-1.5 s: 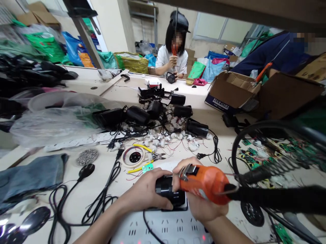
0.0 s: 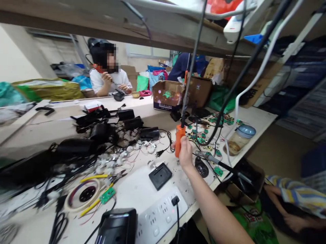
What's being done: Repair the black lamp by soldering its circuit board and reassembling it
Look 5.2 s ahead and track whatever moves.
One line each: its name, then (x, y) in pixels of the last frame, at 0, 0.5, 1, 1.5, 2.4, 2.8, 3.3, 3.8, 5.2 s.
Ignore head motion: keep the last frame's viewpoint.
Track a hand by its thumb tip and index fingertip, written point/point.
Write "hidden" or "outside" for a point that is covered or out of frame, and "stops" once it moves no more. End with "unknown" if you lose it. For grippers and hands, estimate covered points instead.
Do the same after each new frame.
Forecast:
orange electric screwdriver: (180, 139) (164, 142) stops
small blue-handled screwdriver: hidden hidden (184, 161) (149, 219) outside outside (106, 238) (105, 232) (136, 215)
right hand: (185, 136)/(175, 140) (175, 144)/(169, 145) (187, 165)/(185, 163) (156, 220)/(146, 217) outside outside (128, 231)/outside (118, 220)/(109, 241) (135, 212)/(141, 228)

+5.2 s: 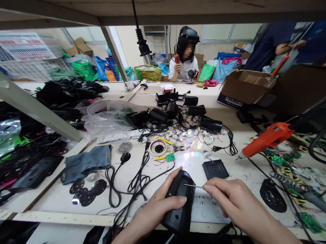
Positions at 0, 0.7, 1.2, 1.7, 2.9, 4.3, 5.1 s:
black lamp: (179, 202) (193, 221) (193, 227) (189, 229) (185, 215) (199, 242) outside
small blue-handled screwdriver: (203, 187) (211, 213) (211, 224) (210, 225) (203, 224) hidden outside
left hand: (183, 198)/(180, 169) (191, 238)/(199, 201) outside/(198, 206) outside/(195, 204) (192, 231)/(191, 191) (201, 243)/(207, 216) outside
right hand: (205, 185)/(204, 200) (218, 214)/(214, 221) (215, 216)/(203, 211) (222, 221)/(207, 222) (211, 228)/(202, 231) outside outside

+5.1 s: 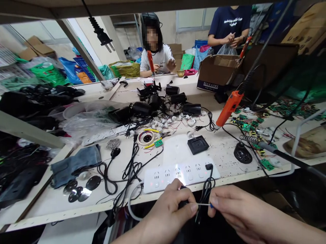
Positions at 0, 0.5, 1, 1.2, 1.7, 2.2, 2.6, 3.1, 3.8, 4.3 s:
black lamp: (185, 218) (181, 213) (178, 213) (177, 210) (176, 209) stops
small blue-handled screwdriver: (210, 205) (201, 198) (197, 197) (196, 195) (195, 193) (194, 192) (196, 193) (197, 195) (194, 195) (192, 192)
left hand: (199, 206)/(194, 215) (192, 195)/(191, 211) (188, 195)/(187, 210) (186, 193)/(185, 209) (184, 191)/(184, 206) (184, 190)/(184, 205) (184, 189)/(184, 204) (183, 189)/(185, 204) (184, 191)/(182, 206) (184, 187)/(183, 204)
right hand: (209, 200)/(212, 216) (213, 202)/(200, 195) (215, 197)/(205, 210) (208, 195)/(205, 199) (214, 195)/(210, 205) (212, 190)/(212, 206) (208, 192)/(211, 203) (206, 196)/(203, 201) (200, 195)/(199, 203) (198, 192)/(193, 198)

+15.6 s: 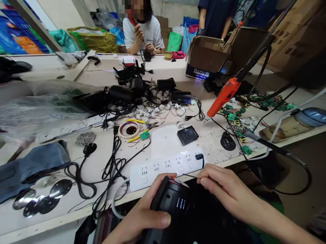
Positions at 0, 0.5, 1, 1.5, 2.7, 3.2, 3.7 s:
black lamp: (171, 209) (161, 144) (158, 135) (160, 143) (183, 200) hidden hidden
small blue-handled screwdriver: (198, 178) (204, 166) (220, 165) (215, 154) (198, 178) (193, 169) (188, 167)
left hand: (169, 220)/(174, 177) (164, 153)/(162, 126) (164, 137)/(169, 126) (172, 138)/(161, 120) (179, 206)/(192, 174) unknown
right hand: (202, 177)/(203, 189) (200, 167)/(202, 176) (213, 164)/(214, 174) (213, 156)/(206, 157) (205, 180)/(203, 189) (201, 171)/(189, 173) (197, 169)/(186, 172)

